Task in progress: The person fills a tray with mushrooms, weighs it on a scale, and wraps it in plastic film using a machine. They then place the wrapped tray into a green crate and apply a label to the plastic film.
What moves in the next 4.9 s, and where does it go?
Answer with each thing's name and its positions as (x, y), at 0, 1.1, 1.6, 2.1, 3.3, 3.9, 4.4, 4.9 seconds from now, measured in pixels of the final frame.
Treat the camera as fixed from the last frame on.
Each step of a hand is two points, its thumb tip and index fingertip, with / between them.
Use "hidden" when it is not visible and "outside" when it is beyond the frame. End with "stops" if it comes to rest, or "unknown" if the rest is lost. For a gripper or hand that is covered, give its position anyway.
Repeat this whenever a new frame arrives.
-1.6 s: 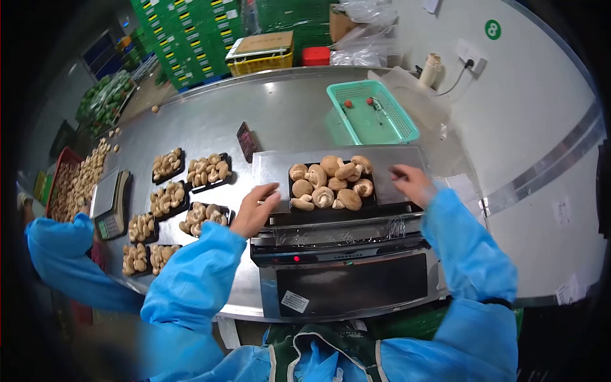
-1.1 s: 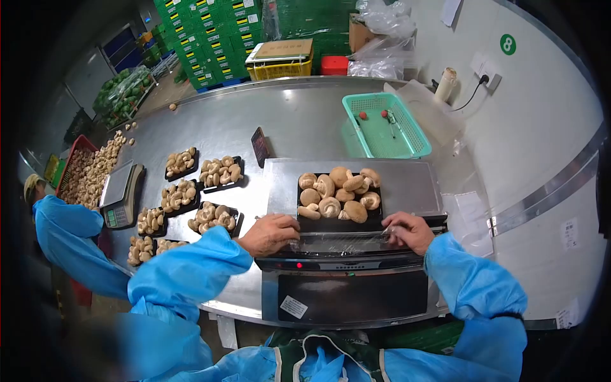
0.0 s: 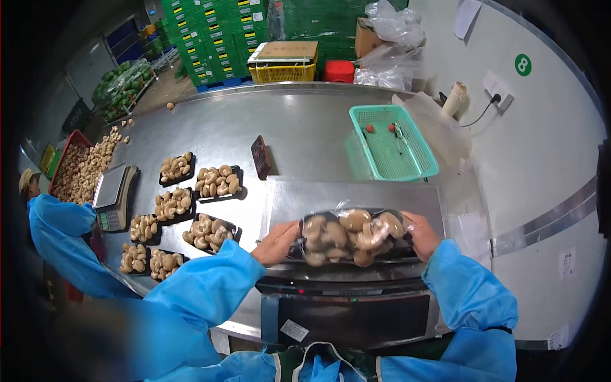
black tray of mushrooms: (353, 237) (344, 336) (344, 335) (351, 347) outside outside outside outside
clear plastic wrapping film: (353, 231) (345, 328) (345, 331) (354, 344) (349, 266) stops
left hand: (300, 226)/(313, 224) (297, 333)/(299, 332) (294, 335)/(293, 337) (306, 319)/(301, 319) outside outside outside outside
right hand: (399, 221)/(387, 216) (393, 323)/(392, 324) (400, 324)/(395, 328) (404, 353)/(396, 358) outside/(325, 380) outside outside outside

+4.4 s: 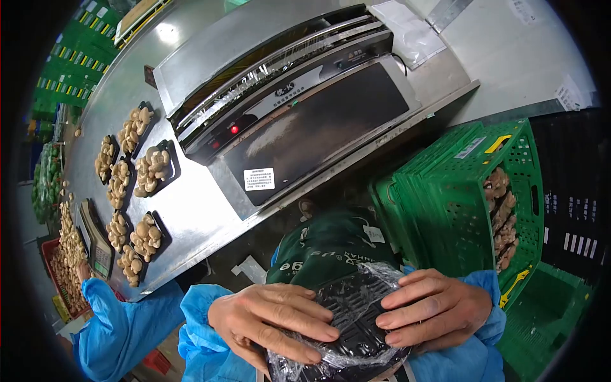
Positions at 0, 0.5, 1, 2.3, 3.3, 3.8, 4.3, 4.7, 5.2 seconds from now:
black tray of mushrooms: (344, 329) (408, 327) (378, 338) (541, 227) (472, 239) (492, 232) hidden hidden hidden
black tray of mushrooms: hidden hidden hidden hidden hidden (285, 300) (178, 221) (175, 219) (172, 216)
left hand: (270, 375)/(313, 355) outside/(375, 352) outside/(370, 341) (536, 231)/(527, 201) (524, 241)/(520, 233) (395, 222)/(392, 203) (163, 239)/(158, 236) (161, 229)/(167, 223) (147, 224)/(156, 218)
right hand: (413, 345)/(395, 340) (472, 334)/(452, 295) (427, 325)/(420, 319) (551, 241)/(549, 233) (494, 233)/(487, 229) (508, 230)/(509, 224) (215, 243)/(218, 224) (193, 210)/(201, 188) (183, 205)/(190, 182)

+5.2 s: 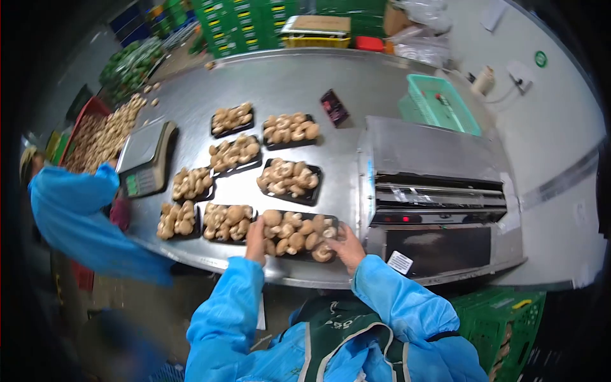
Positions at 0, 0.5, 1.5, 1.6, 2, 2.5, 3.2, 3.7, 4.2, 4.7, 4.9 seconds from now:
black tray of mushrooms: (299, 236) (409, 159) (436, 158) (436, 158) (436, 158) (436, 158) (432, 265) (434, 260) (433, 276) (435, 305) (453, 327)
clear plastic wrapping film: (437, 195) (437, 195) (452, 193) (455, 191) (503, 169) (438, 144) (441, 252) (445, 239) (439, 264) (440, 289) (453, 312)
left hand: (258, 218)/(266, 220) (375, 126)/(383, 137) (400, 184)/(418, 183) (404, 187)/(417, 185) (446, 166)/(448, 167) (404, 135)/(414, 122) (399, 256)/(406, 257) (403, 254)/(403, 253) (411, 248)/(405, 253) (426, 279)/(427, 276) (447, 290)/(457, 282)
right hand: (325, 238)/(335, 223) (451, 156)/(442, 153) (483, 196)/(478, 191) (484, 191)/(481, 187) (538, 182)/(538, 184) (468, 145)/(462, 129) (473, 249)/(466, 252) (473, 255)/(469, 261) (470, 278)/(464, 282) (454, 297)/(449, 293) (461, 323)/(451, 320)

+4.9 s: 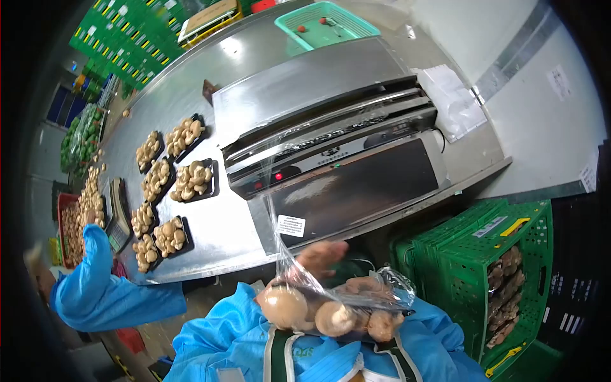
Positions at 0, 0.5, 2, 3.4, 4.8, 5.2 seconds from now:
black tray of mushrooms: (334, 310) (312, 320) (522, 359) (493, 326) hidden hidden
black tray of mushrooms: (172, 237) (172, 237) (172, 237) (172, 237) (159, 211) (256, 93)
clear plastic wrapping film: (320, 291) (305, 138) stops
left hand: (290, 266)/(316, 248) (305, 322)/(326, 304) (521, 336)/(519, 321) (470, 280)/(472, 266) (130, 227)/(138, 218) (208, 109)/(223, 108)
right hand: (368, 297)/(350, 294) (323, 342)/(300, 291) (531, 352)/(528, 348) (538, 283)/(534, 282) (184, 197)/(186, 195) (299, 75)/(300, 75)

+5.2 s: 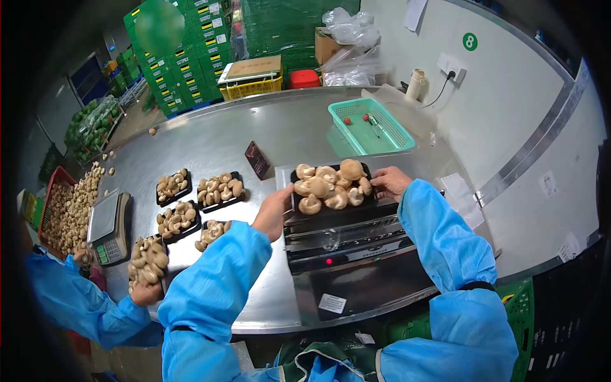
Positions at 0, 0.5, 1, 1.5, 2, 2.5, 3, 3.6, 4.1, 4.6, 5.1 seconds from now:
black tray of mushrooms: (331, 186) (356, 189) (356, 189) (356, 189) (356, 187) (375, 281) (373, 273) (383, 294) (396, 379) outside outside
clear plastic wrapping film: (344, 235) (371, 228) (378, 215) (349, 148) (355, 187) (370, 273) (368, 261) (379, 284) (367, 220) stops
left hand: (289, 187)/(299, 191) (310, 239)/(324, 230) (305, 228)/(306, 227) (296, 158)/(321, 145) (318, 183)/(325, 172) (329, 274)/(335, 277) (327, 279)/(328, 285) (353, 272)/(349, 273) (392, 374)/(403, 351) (384, 364)/(393, 369) (514, 372)/(512, 364)
right hand: (368, 181)/(368, 181) (428, 213)/(416, 211) (440, 195)/(440, 198) (400, 145)/(383, 137) (388, 167)/(380, 166) (406, 254)/(400, 258) (415, 253)/(413, 260) (415, 294)/(409, 294) (399, 360)/(388, 359) outside/(409, 369) unknown

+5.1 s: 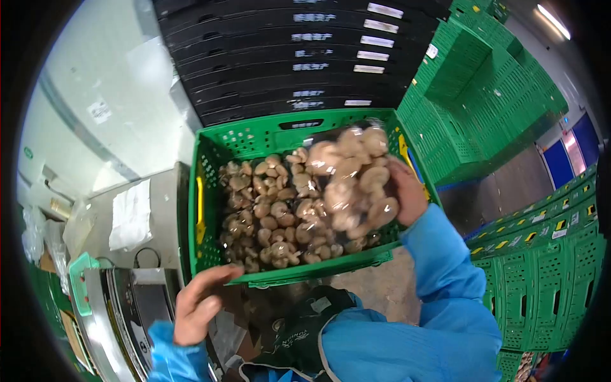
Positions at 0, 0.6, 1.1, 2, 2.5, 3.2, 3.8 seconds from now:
black tray of mushrooms: (353, 181) (391, 210) (389, 210) (371, 224) (371, 224) hidden hidden
white plastic bag with labels: (132, 216) (132, 216) (132, 216) (130, 215) (133, 213) (118, 212) (148, 254)
right hand: (381, 167)/(369, 165) (406, 196)/(405, 194) (398, 201)/(393, 186) (372, 204)/(368, 192) (355, 229)/(356, 213) (117, 220)/(85, 204) (155, 259)/(147, 248)

